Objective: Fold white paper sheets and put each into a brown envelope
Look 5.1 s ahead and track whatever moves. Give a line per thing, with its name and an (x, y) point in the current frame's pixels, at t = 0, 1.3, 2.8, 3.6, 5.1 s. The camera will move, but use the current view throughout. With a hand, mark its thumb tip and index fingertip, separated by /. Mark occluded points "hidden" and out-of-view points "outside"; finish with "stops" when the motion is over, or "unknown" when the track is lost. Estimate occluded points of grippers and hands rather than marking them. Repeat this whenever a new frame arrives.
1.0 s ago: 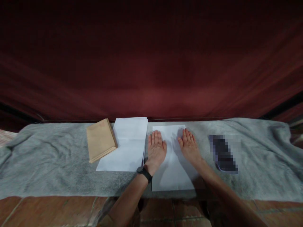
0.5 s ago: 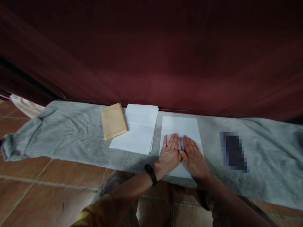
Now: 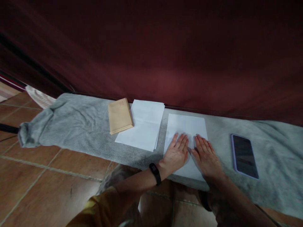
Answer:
left hand: (189, 153)/(189, 141) (186, 164)/(182, 145) (178, 157)/(174, 141) (181, 140)/(179, 129) (172, 166)/(184, 161)
right hand: (193, 152)/(195, 138) (191, 159)/(194, 145) (201, 157)/(206, 144) (195, 145)/(198, 135) (217, 163)/(200, 147)

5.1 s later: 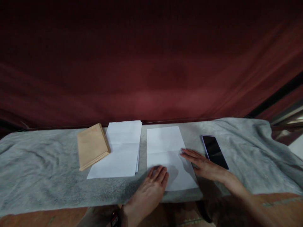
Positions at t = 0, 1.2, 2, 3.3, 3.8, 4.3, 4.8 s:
white paper sheet: (169, 156) (165, 145) stops
left hand: (158, 187)/(169, 176) (151, 153)/(150, 141) (164, 152)/(165, 141) (166, 146)/(167, 136) (157, 144)/(154, 135) (151, 148)/(148, 139) (163, 156)/(159, 144)
right hand: (198, 168)/(181, 156) (184, 150)/(183, 141) (164, 150)/(163, 141) (166, 143)/(166, 136) (172, 143)/(176, 133) (174, 152)/(176, 140) (171, 157)/(169, 147)

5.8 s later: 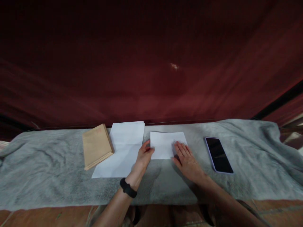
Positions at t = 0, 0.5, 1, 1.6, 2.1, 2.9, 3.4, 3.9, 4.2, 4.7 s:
white paper sheet: (168, 146) (185, 132) (172, 151) (170, 155) stops
left hand: (155, 149)/(151, 142) (167, 149)/(164, 143) (155, 157)/(151, 139) (173, 164)/(172, 151) (175, 166)/(173, 152) (175, 168)/(171, 151) (175, 168)/(171, 152) (169, 160)/(167, 148) (165, 153)/(160, 143) (162, 154)/(156, 142)
right hand: (174, 159)/(174, 145) (190, 138)/(184, 137) (189, 150)/(189, 143) (189, 156)/(183, 148) (170, 155)/(166, 146) (176, 153)/(175, 142) (177, 149)/(179, 138) (171, 152)/(168, 143) (171, 150)/(172, 140) (180, 145)/(180, 138)

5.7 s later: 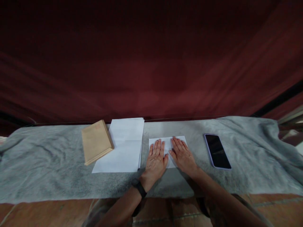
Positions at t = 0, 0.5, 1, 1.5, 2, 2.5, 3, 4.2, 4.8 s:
left hand: (165, 156)/(164, 143) (169, 157)/(164, 143) (170, 157)/(164, 144) (170, 157)/(168, 145) (170, 157)/(168, 145) (163, 154)/(157, 142) (165, 153)/(161, 141) (163, 152)/(157, 141) (163, 153)/(158, 141)
right hand: (171, 152)/(171, 140) (180, 150)/(184, 138) (173, 157)/(172, 144) (179, 153)/(181, 140) (173, 156)/(171, 144) (177, 153)/(179, 141) (176, 151)/(180, 138) (179, 150)/(182, 139) (174, 154)/(175, 142)

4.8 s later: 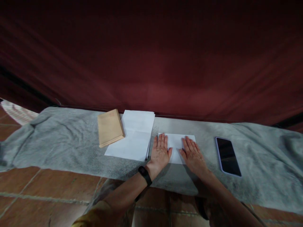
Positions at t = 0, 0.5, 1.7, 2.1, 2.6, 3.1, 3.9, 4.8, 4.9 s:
left hand: (171, 148)/(166, 137) (172, 150)/(175, 140) unknown
right hand: (181, 152)/(183, 139) (181, 152)/(183, 139) (182, 146)/(181, 136) (180, 146)/(181, 135) (179, 147)/(179, 136) (182, 146)/(182, 136) (181, 150)/(179, 139) stops

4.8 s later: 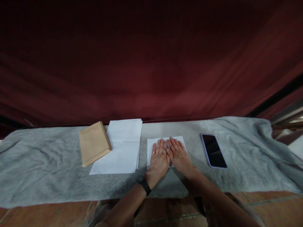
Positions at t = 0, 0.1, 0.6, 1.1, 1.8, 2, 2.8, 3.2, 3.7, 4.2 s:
left hand: (166, 154)/(166, 142) (164, 154)/(164, 141) (158, 152)/(154, 141) (159, 152)/(154, 142) (166, 151)/(163, 141) (166, 151)/(161, 141) (166, 152)/(163, 141) (166, 152)/(165, 141) (168, 153)/(167, 143) (169, 153)/(167, 143)
right hand: (170, 151)/(168, 142) (170, 151)/(169, 142) (174, 149)/(177, 139) (178, 148)/(183, 139) (171, 153)/(171, 143) (174, 153)/(175, 142) (174, 150)/(176, 140) (169, 150)/(167, 140) (171, 151)/(169, 141) (175, 148)/(177, 138)

